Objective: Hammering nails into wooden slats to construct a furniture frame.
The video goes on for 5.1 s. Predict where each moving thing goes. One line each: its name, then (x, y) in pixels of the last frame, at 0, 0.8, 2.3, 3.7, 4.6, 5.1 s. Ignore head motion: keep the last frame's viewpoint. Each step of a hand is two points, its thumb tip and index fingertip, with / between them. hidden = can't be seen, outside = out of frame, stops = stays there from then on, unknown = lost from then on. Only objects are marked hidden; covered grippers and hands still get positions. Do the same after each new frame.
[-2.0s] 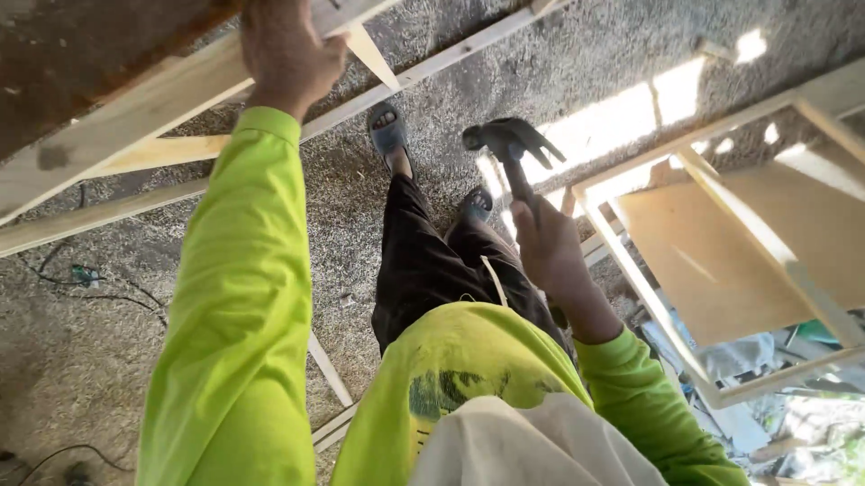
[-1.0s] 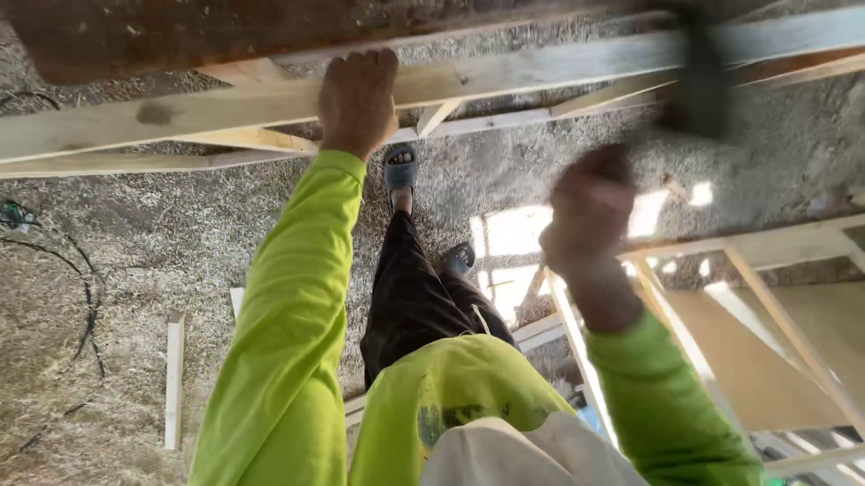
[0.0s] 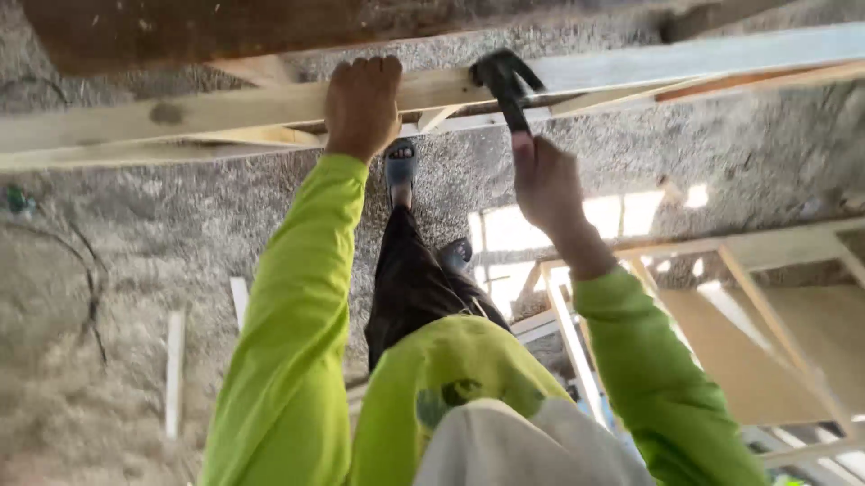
claw hammer: (514, 113) (538, 123) (565, 141) outside (761, 118) (773, 82)
long wooden slat frame: (439, 92) (444, 68) stops
left hand: (380, 120)/(383, 107) (376, 12)/outside (442, 31)/(448, 34) outside (364, 0)/outside (365, 4)/outside
right hand: (529, 171)/(527, 184) (551, 147)/(548, 174) (572, 164)/(561, 197) (594, 81)/(579, 92) (541, 101)/(548, 111) (554, 116)/(548, 141)

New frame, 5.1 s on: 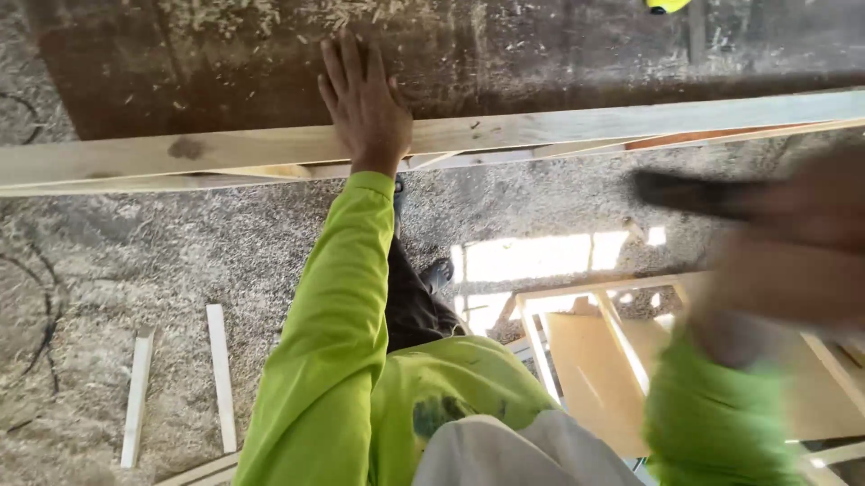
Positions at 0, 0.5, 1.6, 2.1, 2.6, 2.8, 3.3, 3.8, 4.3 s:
claw hammer: (743, 200) (741, 213) (545, 204) (548, 330) (534, 376) (566, 335) (686, 297) (772, 289) (843, 205)
metal nail: hidden hidden hidden hidden hidden outside outside (639, 36) (752, 98)
left hand: (393, 77)/(373, 37) (400, 77)/(381, 39) (381, 22)/(364, 4) outside outside outside (767, 90)/(757, 93) (785, 95)/(784, 94) (745, 115)/(744, 101)
right hand: (558, 193)/(550, 212) (573, 209)/(569, 225) (551, 213)/(540, 237) (549, 342)/(527, 362) (534, 381)/(509, 392) (569, 342)/(540, 354) (686, 312)/(684, 304) (781, 290)/(759, 314) (861, 221)/(825, 253)

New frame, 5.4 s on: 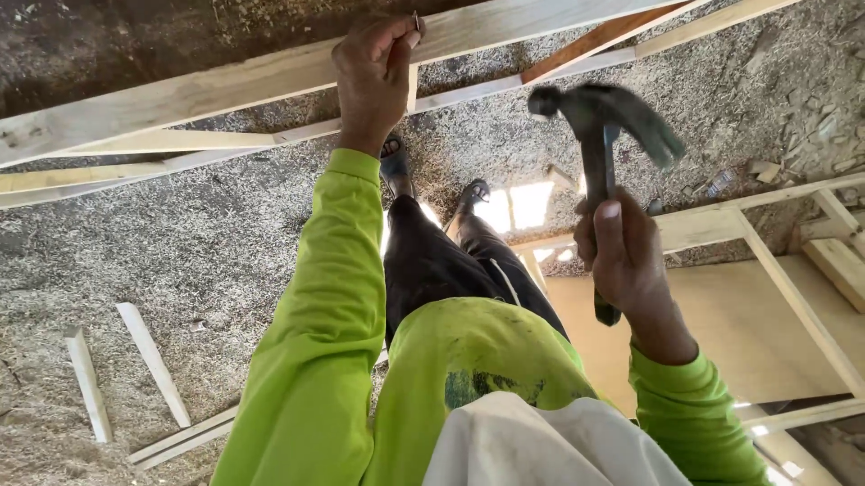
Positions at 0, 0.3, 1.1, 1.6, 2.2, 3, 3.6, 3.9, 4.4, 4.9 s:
claw hammer: (599, 169) (604, 85) (472, 51) (490, 49) (501, 85) (387, 215) (394, 158) (398, 161) (421, 211) (437, 234)
long wooden slat frame: (392, 57) (392, 57) (392, 57) (392, 57) (392, 57) (396, 113) (404, 115) (421, 121) (411, 118) (391, 129)
metal nail: (418, 23) (416, 24) (420, 43) (427, 90) stops
left hand: (411, 31)/(418, 26) (407, 31)/(415, 31) (413, 34)/(420, 42) (336, 17)/(332, 16) outside (419, 114)/(422, 82) (414, 119)/(419, 80) (424, 119)/(441, 75) (414, 116)/(433, 68) (420, 118)/(428, 80)
right hand: (612, 199)/(584, 219) (613, 146)/(578, 166) (496, 77)/(506, 96) (511, 110)/(514, 115) (510, 103)/(505, 120) (407, 246)/(403, 222) (393, 203)/(402, 174) (392, 200)/(408, 167) (414, 239)/(422, 217) (430, 258)/(438, 240)

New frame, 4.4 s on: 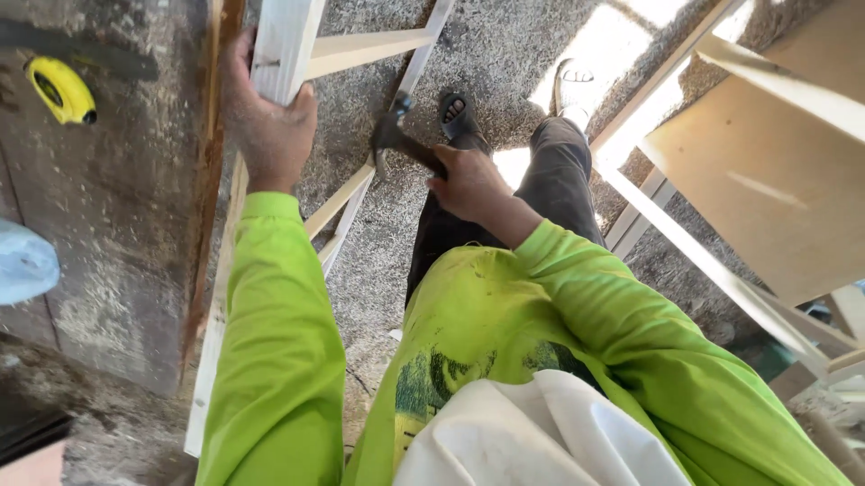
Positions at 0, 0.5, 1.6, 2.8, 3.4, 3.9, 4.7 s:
claw hammer: (416, 151) (450, 159) (469, 146) (303, 73) (345, 78) (687, 26) outside
long wooden slat frame: (277, 97) (270, 123) (297, 99) (300, 88) (308, 75) (293, 95) (308, 110)
left hand: (308, 83)/(253, 31) (307, 80)/(250, 49) (325, 123)/(247, 71) (308, 140)/(292, 116) (339, 90)/(279, 55) (330, 80)/(288, 50) (320, 136)/(296, 133)
right hand: (430, 184)/(426, 155) (462, 188)/(459, 163) (478, 182)/(491, 174) (370, 104)/(376, 81) (399, 158)/(436, 170) (702, 58)/(684, 128) (427, 94)/(459, 99)

